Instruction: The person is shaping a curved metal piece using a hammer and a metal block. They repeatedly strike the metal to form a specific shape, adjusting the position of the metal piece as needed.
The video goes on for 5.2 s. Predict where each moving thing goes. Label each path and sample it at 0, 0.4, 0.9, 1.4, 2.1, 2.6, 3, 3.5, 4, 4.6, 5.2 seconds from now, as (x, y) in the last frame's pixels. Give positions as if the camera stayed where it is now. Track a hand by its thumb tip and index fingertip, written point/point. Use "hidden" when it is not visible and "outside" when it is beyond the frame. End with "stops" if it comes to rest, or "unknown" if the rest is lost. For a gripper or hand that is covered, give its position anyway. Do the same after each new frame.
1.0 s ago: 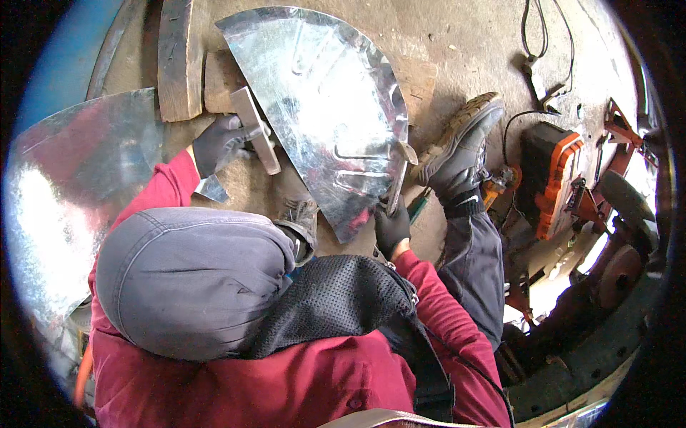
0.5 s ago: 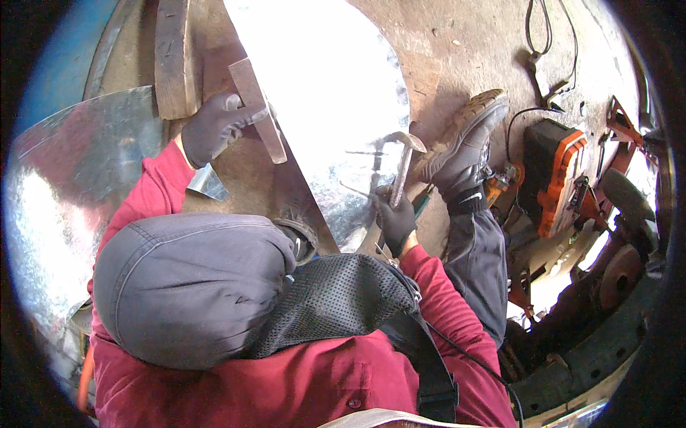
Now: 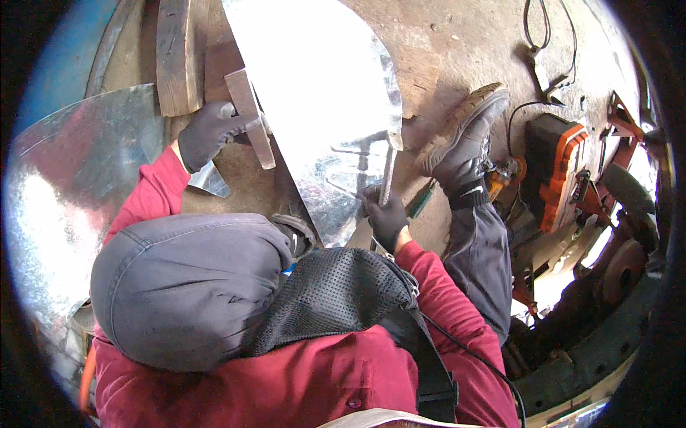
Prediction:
steel hammer: (389, 169) (362, 175) (350, 176) (340, 178) (352, 162) (361, 129) (365, 126) (397, 111) (450, 130) (528, 167) (565, 188)
flat metal block: (250, 118) (222, 107) (352, 19) (340, 53) (339, 44) (341, 28) (343, 28) (355, 34) (359, 38) (372, 32) (386, 39)
curved shiny metal piece with embossed ribs: (322, 96) (316, 102) (318, 116) (319, 124) (328, 119) stops
left hand: (254, 115)/(258, 125) (230, 102)/(238, 113) (362, 23)/(351, 31) (345, 61)/(332, 60) (340, 51)/(329, 49) (348, 31)/(339, 36) (345, 35)/(338, 33) (358, 39)/(347, 34) (361, 47)/(354, 39) (370, 43)/(364, 30) (383, 52)/(380, 35)
right hand: (364, 200)/(364, 196) (353, 202)/(355, 197) (343, 210)/(345, 206) (327, 210)/(330, 206) (335, 186)/(353, 189) (355, 161)/(374, 161) (366, 164)/(376, 158) (385, 142)/(391, 140) (452, 171)/(460, 147) (534, 219)/(545, 197) (543, 243)/(557, 223)

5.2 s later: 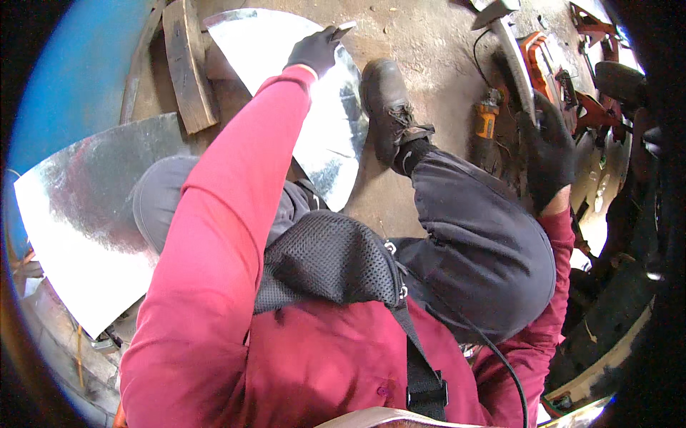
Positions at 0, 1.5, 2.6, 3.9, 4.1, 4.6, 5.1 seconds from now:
steel hammer: (514, 62) (423, 33) (387, 21) (373, 21) (371, 21) (391, 14) (410, 8)
flat metal block: (342, 31) (322, 37) (325, 38) (315, 42) (319, 46) (298, 38) (311, 40)
left hand: (342, 40)/(338, 30) (325, 44)/(316, 42) (330, 47)/(318, 49) (323, 47)/(314, 47) (324, 44)/(314, 49) (306, 38)/(301, 45) (319, 42)/(312, 46)
right hand: (526, 119)/(532, 98) (437, 61)/(429, 34) (417, 58)/(404, 22) (410, 32)/outside (409, 58)/(388, 22) outside (429, 50)/(428, 19)

